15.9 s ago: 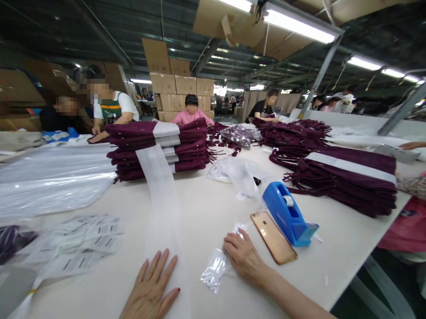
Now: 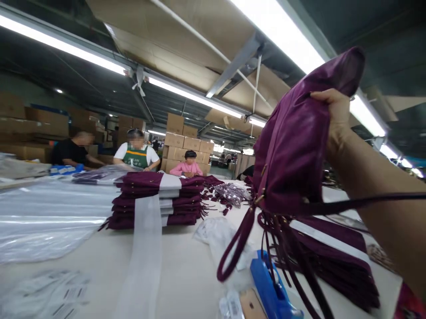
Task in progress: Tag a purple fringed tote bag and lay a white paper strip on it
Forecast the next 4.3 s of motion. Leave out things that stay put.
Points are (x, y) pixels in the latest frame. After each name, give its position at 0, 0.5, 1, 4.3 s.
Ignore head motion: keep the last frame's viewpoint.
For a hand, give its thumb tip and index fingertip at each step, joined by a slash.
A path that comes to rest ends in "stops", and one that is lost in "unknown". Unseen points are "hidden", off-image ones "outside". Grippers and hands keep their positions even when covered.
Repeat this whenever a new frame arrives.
purple fringed tote bag: (296, 151) (279, 170) (247, 208) outside

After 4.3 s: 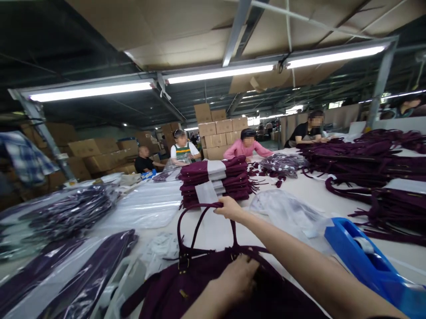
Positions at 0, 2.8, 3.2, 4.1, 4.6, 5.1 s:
purple fringed tote bag: (216, 288) (232, 303) outside outside outside outside
small white tie strip: hidden (308, 237) (239, 302) (221, 288) stops
right hand: (216, 212)/(218, 210) (338, 272)/(348, 290) (221, 278)/(226, 283) (217, 294)/(216, 299) (217, 288)/(232, 310) (215, 287)/(222, 300)

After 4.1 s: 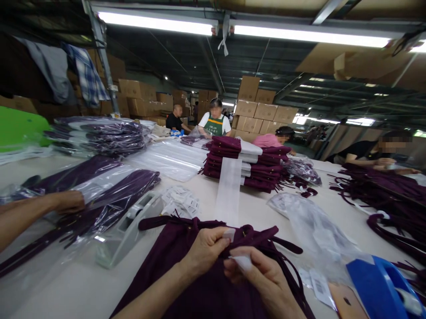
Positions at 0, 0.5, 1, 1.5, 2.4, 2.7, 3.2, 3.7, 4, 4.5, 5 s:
purple fringed tote bag: (206, 285) (215, 291) (216, 296) (215, 298) (219, 295) (224, 291) (219, 289) (221, 289) (225, 276) (240, 247) (230, 271)
small white tie strip: (238, 255) (233, 251) (233, 253) (232, 253) (233, 237) (232, 217) (248, 190) (234, 184) (252, 164) (261, 126) (241, 172)
left hand: (231, 239)/(237, 236) (227, 246)/(238, 234) (228, 247)/(239, 238) (233, 254)/(241, 250) (232, 232)/(231, 237) (229, 230)/(229, 233) (229, 207)/(242, 206) (216, 198)/(215, 200) (230, 177)/(228, 181) (241, 146)/(236, 140) (164, 313)/(181, 269)
right hand: (240, 260)/(232, 261) (235, 253)/(241, 276) (234, 252)/(234, 264) (234, 250)/(235, 263) (232, 221)/(234, 229) (232, 192)/(234, 200) (256, 183)/(256, 188) (247, 211)/(255, 189) (253, 193)/(252, 198) (265, 158)/(264, 161) outside/(289, 294)

